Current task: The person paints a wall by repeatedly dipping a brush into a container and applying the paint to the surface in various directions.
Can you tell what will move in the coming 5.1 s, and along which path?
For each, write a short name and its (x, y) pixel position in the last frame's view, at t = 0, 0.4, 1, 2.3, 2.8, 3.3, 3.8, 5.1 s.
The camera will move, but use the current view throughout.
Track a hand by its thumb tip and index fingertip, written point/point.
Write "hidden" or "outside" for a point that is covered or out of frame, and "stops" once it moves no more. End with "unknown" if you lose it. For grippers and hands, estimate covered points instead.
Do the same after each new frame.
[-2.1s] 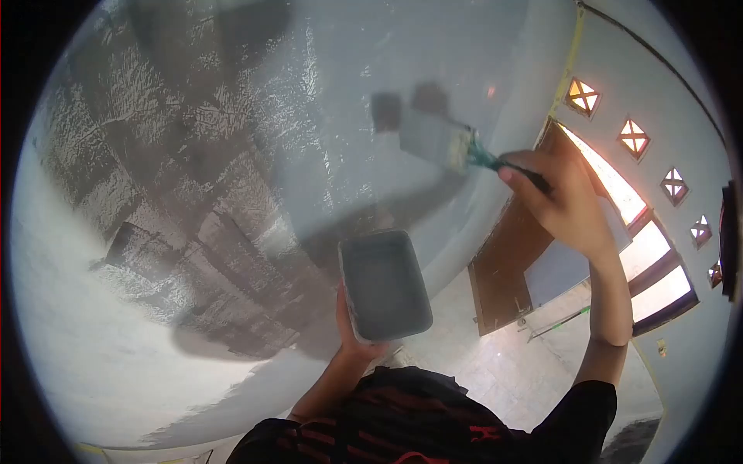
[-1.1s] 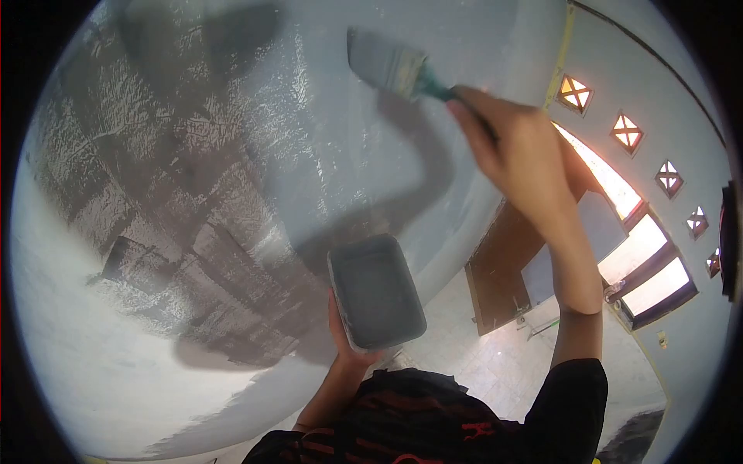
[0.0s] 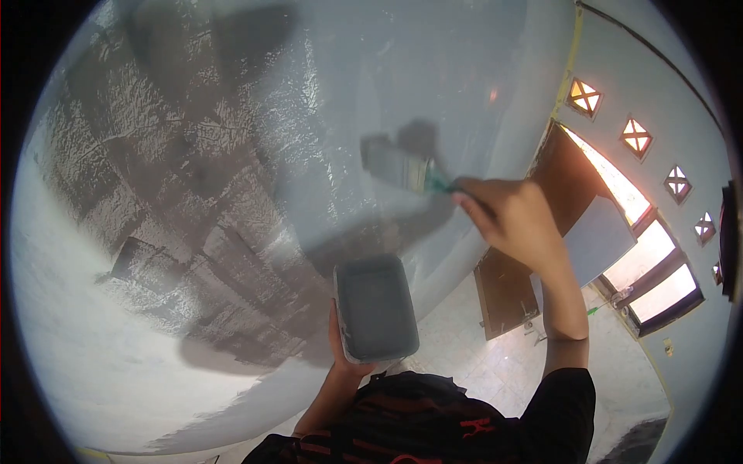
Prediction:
green-handled paintbrush: (424, 176) (388, 216) (386, 223) outside (360, 179) outside (369, 182) (371, 249)
rectangular plastic paint container: (376, 307) (372, 308) (366, 309) (377, 305) (376, 308) (383, 306) (378, 311) (373, 327)
right hand: (458, 203)/(466, 202) (421, 227)/(432, 222) (421, 235)/(429, 229) (410, 14)/(429, 14) (404, 180)/(418, 184) (405, 27)/(412, 17) (410, 181)/(417, 174) (398, 269)/(398, 252)

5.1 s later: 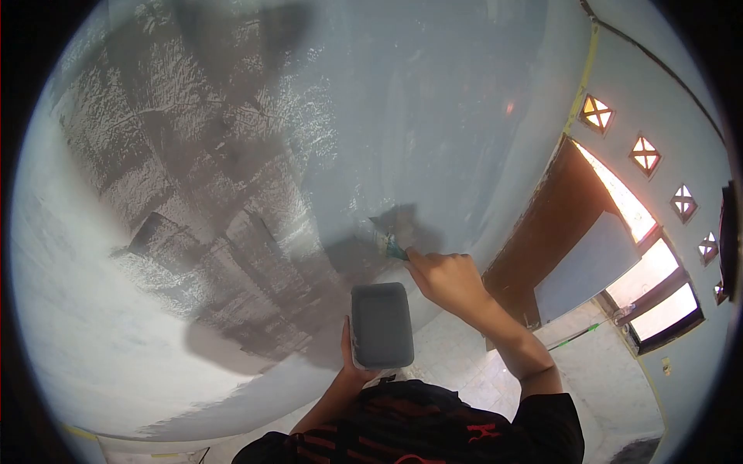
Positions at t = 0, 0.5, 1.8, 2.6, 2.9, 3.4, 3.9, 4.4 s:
green-handled paintbrush: (388, 246) (405, 268) (388, 337) (412, 325) (408, 312) (388, 317) (411, 314) (411, 267)
rectangular plastic paint container: (382, 325) (373, 327) (379, 331) (373, 332) (369, 333) (365, 332) (359, 330) (357, 333)
left hand: (348, 317)/(385, 307) (338, 321)/(372, 311) (356, 325)/(379, 319) (345, 326)/(370, 318) (345, 326)/(366, 320) (340, 327)/(359, 319) (333, 331)/(352, 321) (338, 341)/(352, 330)
right hand: (413, 267)/(414, 251) (419, 288)/(414, 290) (404, 331)/(410, 330) (427, 319)/(442, 319) (424, 310)/(437, 305) (413, 316)/(415, 308) (435, 320)/(434, 313) (422, 287)/(424, 271)

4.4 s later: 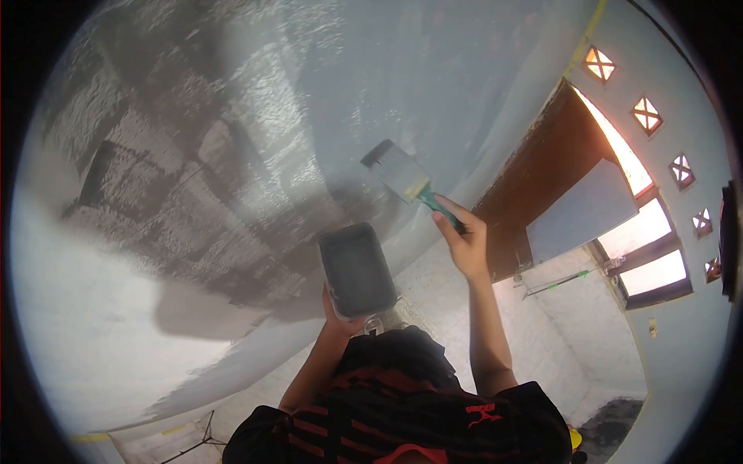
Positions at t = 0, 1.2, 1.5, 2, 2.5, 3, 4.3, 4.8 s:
green-handled paintbrush: (420, 190) (415, 220) (412, 168) (427, 185) (411, 213) (404, 173) (437, 182) (406, 199)
right hand: (434, 213)/(436, 195) (424, 237)/(424, 226) (431, 189)/(433, 173) (440, 206)/(441, 191) (427, 227)/(429, 215) (415, 194)/(416, 181) (447, 207)/(448, 193) (419, 217)/(420, 202)

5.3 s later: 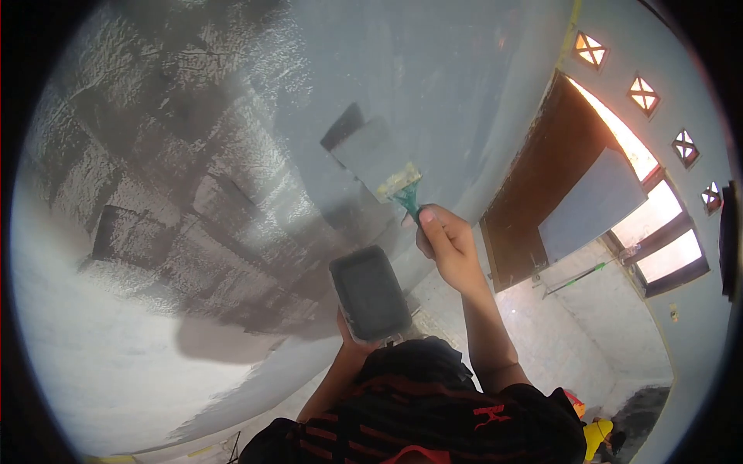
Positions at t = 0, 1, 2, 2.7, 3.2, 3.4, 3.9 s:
green-handled paintbrush: (403, 189) (387, 218) (382, 174) (403, 189) (400, 169) (407, 211) (399, 177)
left hand: (343, 298)/(365, 284) (342, 296)/(363, 283) (354, 286)/(374, 275) stops
right hand: (422, 214)/(404, 227) (403, 223)/(418, 250) (400, 190)/(412, 221) (417, 200)/(428, 225) (416, 182)/(426, 208) (424, 217)/(434, 241) (411, 187)/(424, 218)

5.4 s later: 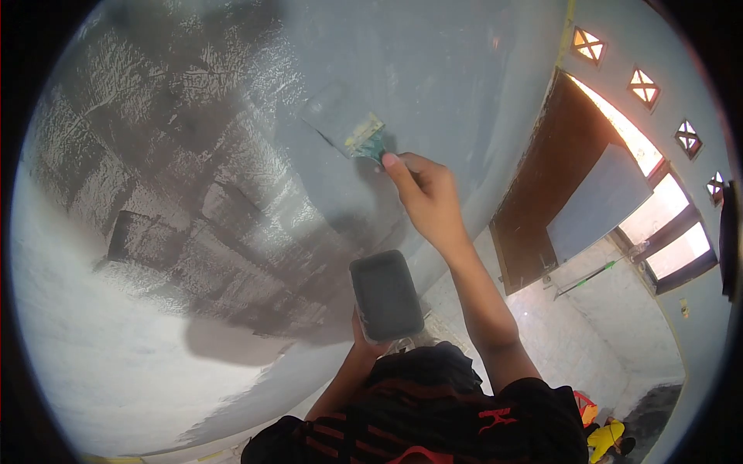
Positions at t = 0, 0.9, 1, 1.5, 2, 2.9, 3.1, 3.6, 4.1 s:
green-handled paintbrush: (368, 140) (390, 223) (392, 235) (437, 239) (420, 287) (449, 257) (440, 248) (421, 285) (440, 290)
left hand: (362, 297)/(382, 286) (354, 300)/(373, 287) (352, 301)/(371, 288) (360, 294)/(383, 283) (372, 283)/(396, 273) (368, 283)/(396, 275) (366, 287)/(392, 277) (360, 286)/(383, 276) (358, 289)/(382, 278)
right hand: (388, 160)/(386, 185) (399, 236)/(407, 248) (402, 248)/(410, 260) (454, 252)/(458, 256) (437, 278)/(444, 275) (466, 252)/(475, 244) (462, 246)/(467, 243) (448, 287)/(444, 276) (469, 300)/(463, 289)

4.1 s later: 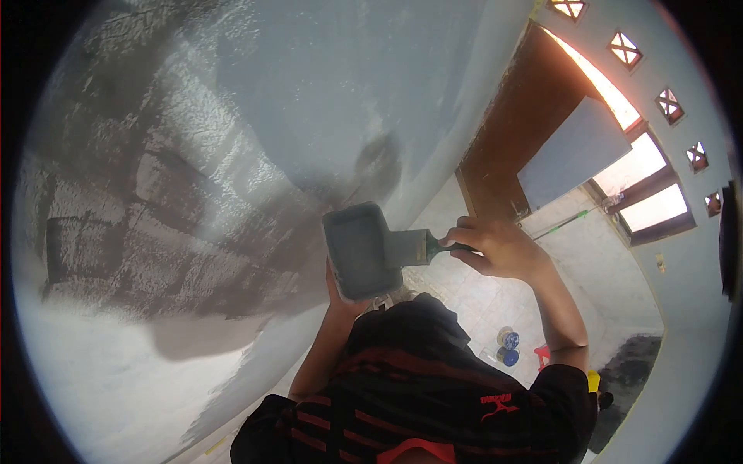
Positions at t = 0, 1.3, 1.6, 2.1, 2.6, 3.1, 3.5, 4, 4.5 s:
green-handled paintbrush: (426, 246) (407, 193) (399, 179) (406, 169) (409, 188) (403, 200) (395, 173) (407, 190) (405, 191)
rectangular plastic paint container: (361, 252) (374, 238) (371, 238) (374, 239) (371, 242) (376, 242) (371, 243) (366, 245) (379, 240)
left hand: (331, 252)/(356, 236) (351, 246)/(376, 223) (362, 238)/(375, 220) (365, 239)/(376, 221) (362, 241)/(373, 223) (366, 242)/(378, 222) (361, 242)/(372, 224) (354, 244)/(367, 226) (368, 239)/(381, 222)
right hand: (460, 256)/(452, 244) (419, 200)/(415, 201) (408, 186)/(406, 184) (417, 178)/(412, 175) (420, 195)/(414, 193) (410, 204)/(409, 204) (406, 180)/(402, 181) (416, 197)/(410, 200) (412, 194)/(411, 198)

